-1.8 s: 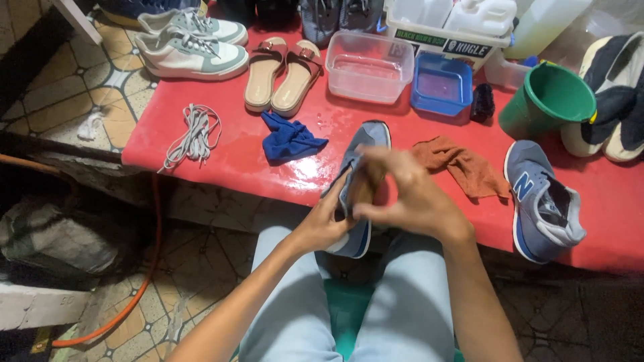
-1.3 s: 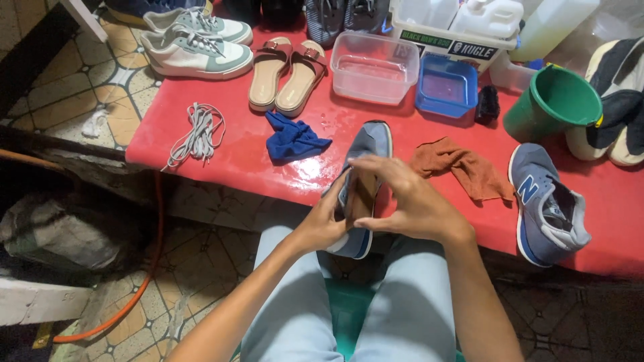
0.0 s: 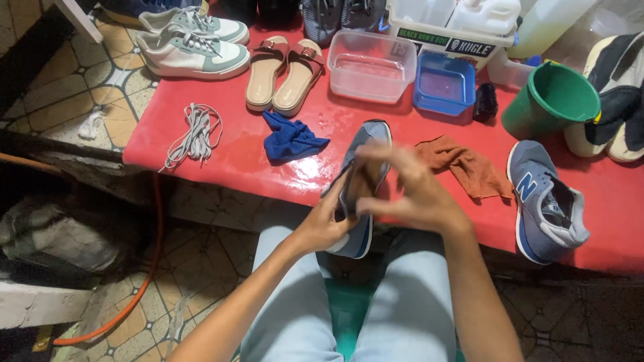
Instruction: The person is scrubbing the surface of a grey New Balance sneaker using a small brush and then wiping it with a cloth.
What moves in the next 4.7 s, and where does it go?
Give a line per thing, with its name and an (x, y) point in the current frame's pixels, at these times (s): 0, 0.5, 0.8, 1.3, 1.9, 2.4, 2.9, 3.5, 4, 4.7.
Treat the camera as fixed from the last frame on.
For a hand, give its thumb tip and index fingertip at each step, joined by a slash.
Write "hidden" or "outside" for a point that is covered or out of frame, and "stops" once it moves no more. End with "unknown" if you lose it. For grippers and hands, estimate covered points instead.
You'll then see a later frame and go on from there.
small wooden brush: (363, 181) (365, 189) (376, 166) (370, 169) (369, 170) (380, 168) (366, 186) (374, 164) (374, 168) (369, 173)
right hand: (354, 209)/(357, 146) (359, 221)/(354, 160) (364, 192)/(367, 138) (358, 199)/(368, 135) (358, 198)/(361, 142) (366, 199)/(372, 138) (360, 224)/(358, 153) (364, 190)/(370, 133) (363, 197)/(369, 139) (355, 197)/(363, 136)

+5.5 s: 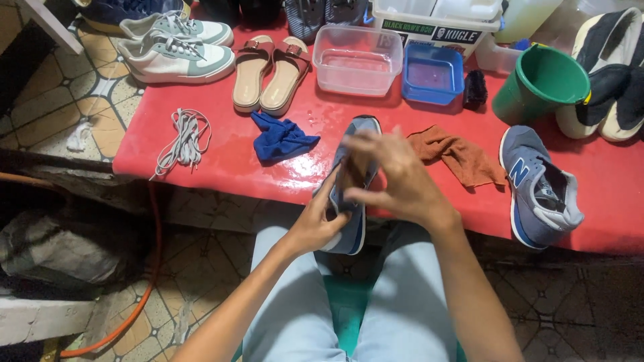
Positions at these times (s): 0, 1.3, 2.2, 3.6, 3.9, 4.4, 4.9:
small wooden brush: (354, 172) (368, 180) (350, 186) (355, 172) (361, 158) (352, 179) (356, 175)
right hand: (343, 197)/(343, 138) (361, 215)/(354, 153) (342, 217)/(338, 154) (344, 203)/(341, 161) (348, 189)/(351, 151) (345, 209)/(343, 161) (349, 206)/(343, 161)

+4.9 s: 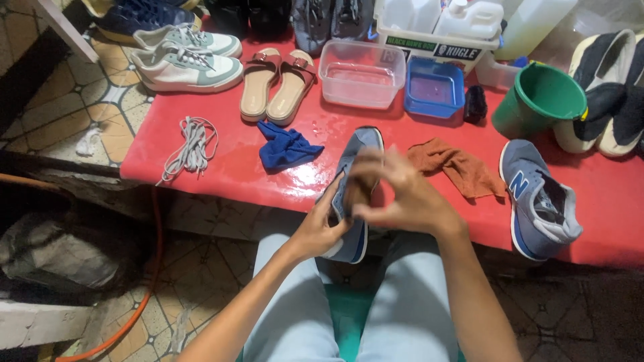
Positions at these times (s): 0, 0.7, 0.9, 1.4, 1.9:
small wooden brush: (361, 184) (359, 187) (362, 194) (370, 181) (376, 169)
right hand: (353, 215)/(348, 170) (352, 217)/(350, 161) (361, 225)/(353, 165) (365, 211)/(362, 157) (372, 195)/(370, 146)

